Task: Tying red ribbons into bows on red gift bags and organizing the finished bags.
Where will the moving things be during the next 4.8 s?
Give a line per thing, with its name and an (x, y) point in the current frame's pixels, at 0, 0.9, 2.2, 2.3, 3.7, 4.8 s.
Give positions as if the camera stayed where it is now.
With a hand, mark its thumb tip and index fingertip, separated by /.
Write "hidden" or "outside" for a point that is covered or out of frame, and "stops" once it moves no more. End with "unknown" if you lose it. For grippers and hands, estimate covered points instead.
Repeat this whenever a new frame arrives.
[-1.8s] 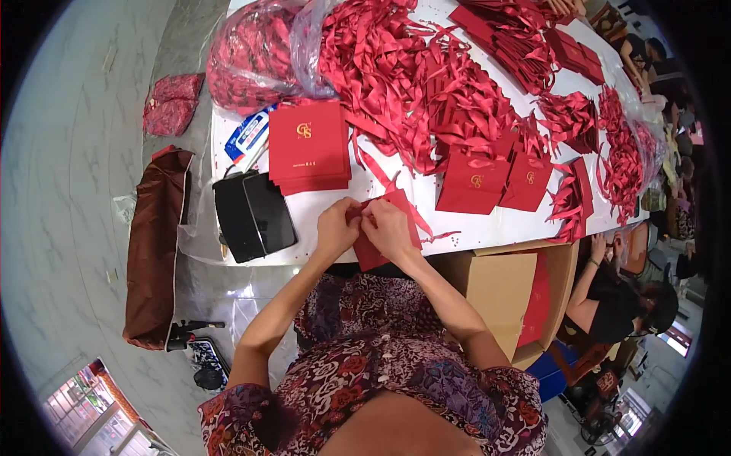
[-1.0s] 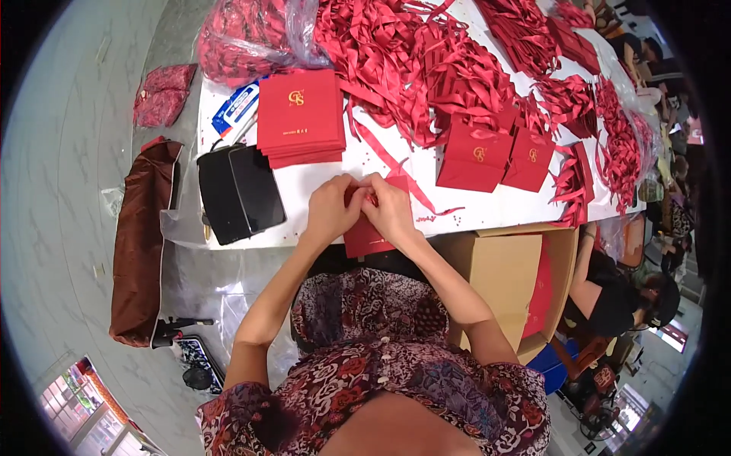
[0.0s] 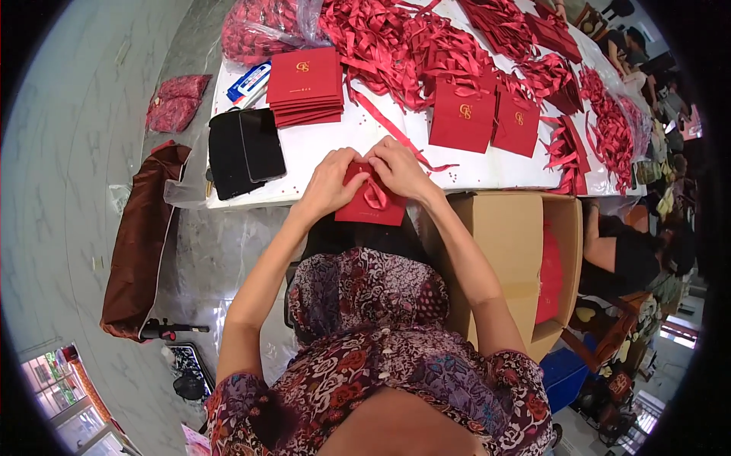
red gift bag with gold logo: (371, 196) (375, 201) (369, 199) (369, 200) (344, 173) (361, 181)
red satin ribbon: (375, 194) (369, 200) (365, 189) (365, 191) (354, 161) (354, 126)
left hand: (362, 172)/(359, 162) (360, 180)/(362, 173) (363, 150)/(352, 146) (365, 151)/(354, 146) (343, 192)/(333, 170) (361, 169)/(359, 145)
right hand: (372, 160)/(370, 159) (366, 172)/(364, 172) (377, 149)/(385, 148) (377, 149)/(384, 148) (386, 120)/(380, 122) (405, 153)/(407, 151)

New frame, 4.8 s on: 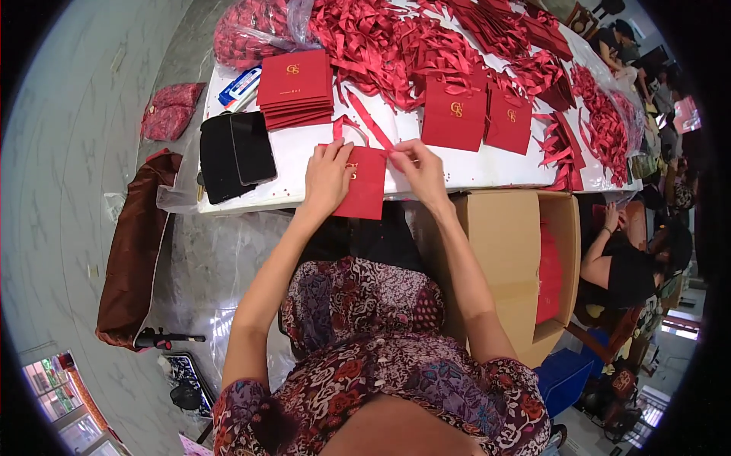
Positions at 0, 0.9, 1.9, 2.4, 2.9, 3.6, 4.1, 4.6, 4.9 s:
red satin ribbon: (377, 130) (377, 128) (377, 148) (368, 130) (368, 159) (363, 161) (371, 160) (374, 159) (365, 154)
left hand: (355, 170)/(352, 146) (361, 169)/(366, 153) (362, 170)/(365, 163) (368, 174)/(365, 167) (352, 150)/(344, 146) (364, 175)/(366, 176) (350, 168)/(340, 164) (334, 159)/(323, 139) (337, 163)/(330, 141)
right hand: (399, 153)/(401, 152) (377, 162)/(382, 159) (374, 160)/(376, 163) (369, 141)/(372, 145) (384, 181)/(396, 176) (376, 124)/(380, 136) (356, 175)/(347, 162) (367, 157)/(370, 154) (358, 153)/(363, 150)

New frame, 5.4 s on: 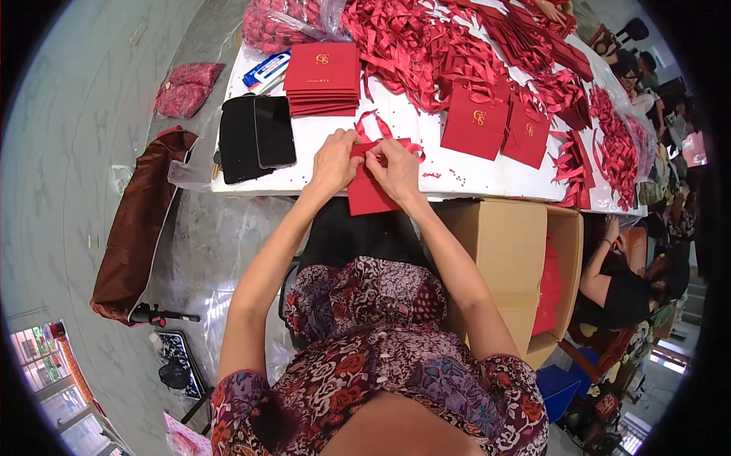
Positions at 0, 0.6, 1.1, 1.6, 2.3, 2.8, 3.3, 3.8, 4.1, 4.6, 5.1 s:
red gift bag with gold logo: (376, 180) (393, 173) (385, 178) (378, 187) (376, 183) (376, 184) (379, 182) (386, 172) (391, 185) (440, 148) (530, 141)
red satin ribbon: (371, 122) (369, 120) (370, 119) (373, 130) (368, 132) (370, 132) (375, 120) (397, 124) (408, 132) (449, 114) hidden
red satin ribbon: (405, 148) (396, 142) (375, 139) (398, 177) (381, 168) (379, 169) (385, 172) (399, 160) (401, 144) (448, 118) hidden
left hand: (358, 159)/(356, 141) (359, 154)/(362, 146) (368, 156)/(361, 148) (368, 163)/(371, 155) (361, 154)/(354, 146) (367, 139)/(360, 133) (371, 135)/(368, 134) (376, 173)/(368, 151) (378, 185)/(372, 164) (407, 157)/(400, 140) (381, 188)/(383, 163)
right hand: (367, 154)/(375, 153) (370, 155)/(379, 154) (383, 138)/(384, 134) (373, 152)/(374, 158) (392, 122)/(393, 126) (378, 125)/(389, 122) (376, 129)/(377, 128) (410, 109)/(412, 111) (428, 110)/(428, 110) (457, 158)/(473, 144) (533, 148)/(556, 150)

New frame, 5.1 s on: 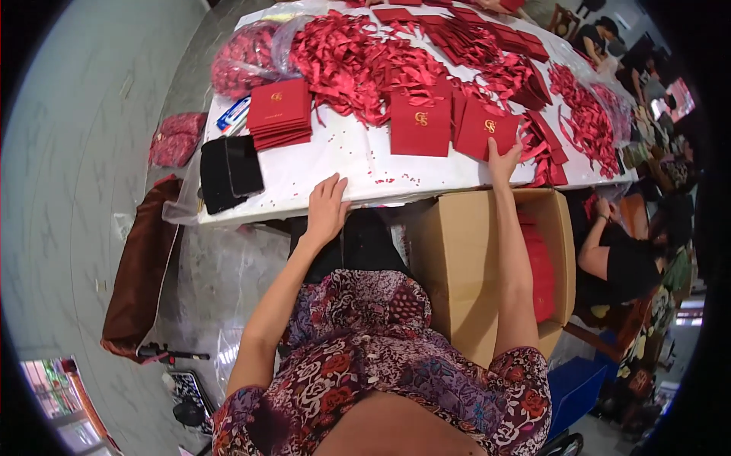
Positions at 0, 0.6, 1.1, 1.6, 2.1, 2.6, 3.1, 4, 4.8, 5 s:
red gift bag with gold logo: (485, 131) (470, 116) stops
red gift bag with gold logo: (278, 104) (278, 104) (285, 108) (330, 119) (316, 184) (316, 149) (303, 137) (319, 169) (321, 159) (324, 162)
red satin ribbon: hidden hidden hidden hidden hidden (333, 113) (331, 130) (335, 143) (328, 145) (328, 145)
left hand: (347, 203)/(344, 180) (350, 206)/(347, 182) (359, 217)/(355, 192) (293, 169)/(303, 170) (299, 195)/(289, 179) (303, 166)/(295, 138) (339, 164)/(348, 163) (322, 190)/(328, 155) (320, 187)/(327, 152) (300, 248)/(315, 223)
right hand: (491, 137)/(516, 134) (405, 122)/(408, 117) (309, 124)/(325, 120) (369, 141)/(374, 138) (350, 143)/(354, 144) (335, 136)/(342, 131) (339, 161)/(341, 156) (341, 141)/(345, 142) (311, 258)/(317, 254) (294, 338)/(298, 338)

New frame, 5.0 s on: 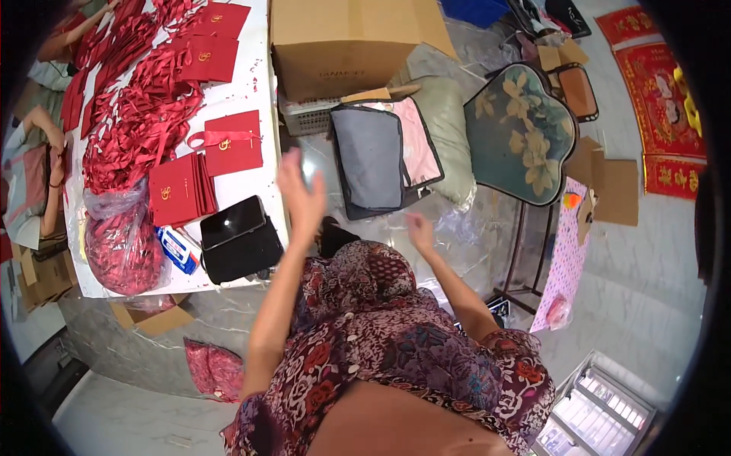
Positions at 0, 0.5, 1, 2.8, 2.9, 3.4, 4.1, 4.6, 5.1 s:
chair with green floral backrest: (463, 142) (456, 135) (466, 144) (455, 140) (453, 136) (448, 134) (448, 134) (448, 134) hidden
left hand: (313, 174)/(290, 154) (340, 226)/(349, 229) (339, 223)/(354, 211) (304, 279)/(308, 273) (297, 281)/(303, 274) (276, 300)/(278, 293) (298, 326)/(299, 319) (285, 322)/(283, 319) (242, 186)/(223, 180)
right hand: (407, 214)/(407, 212) (552, 192)/(554, 192) (576, 201)/(575, 201) (550, 189)/(559, 196) (549, 187)/(559, 194) (392, 203)/(403, 181) (378, 177)/(382, 160) (364, 112)/(366, 109) (257, 137)/(247, 147)

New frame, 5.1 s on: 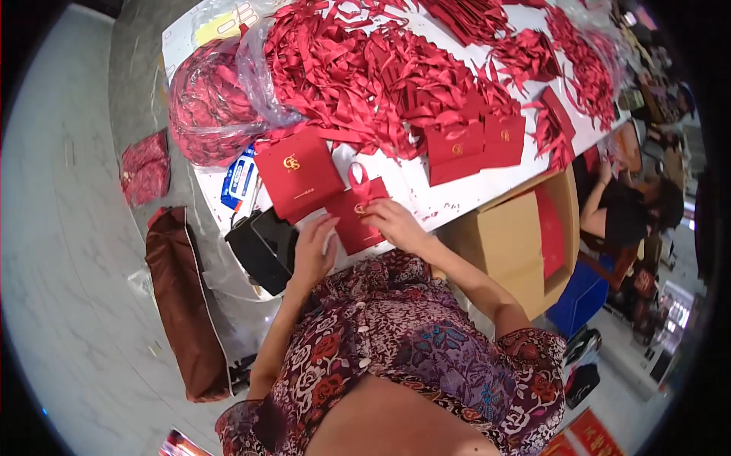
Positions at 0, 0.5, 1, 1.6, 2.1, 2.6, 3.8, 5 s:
red gift bag with gold logo: (361, 215) (354, 215) (361, 214) (361, 212) (359, 207) (356, 208) (359, 208) (375, 233)
red satin ribbon: (362, 192) (356, 193) (362, 188) (399, 211) (396, 211) (382, 204) (398, 229) (372, 202)
left hand: (328, 235)/(328, 218) (358, 241)/(354, 212) (359, 239)/(358, 213) (360, 231)/(359, 209) (354, 223)/(354, 203) (354, 222)/(352, 203) (357, 207)/(350, 189) (365, 211)/(363, 202)
right hand: (378, 225)/(367, 219) (378, 231)/(370, 225) (380, 227)/(375, 221) (426, 207)/(430, 201) (382, 205)/(379, 200) (375, 201)/(373, 196) stops

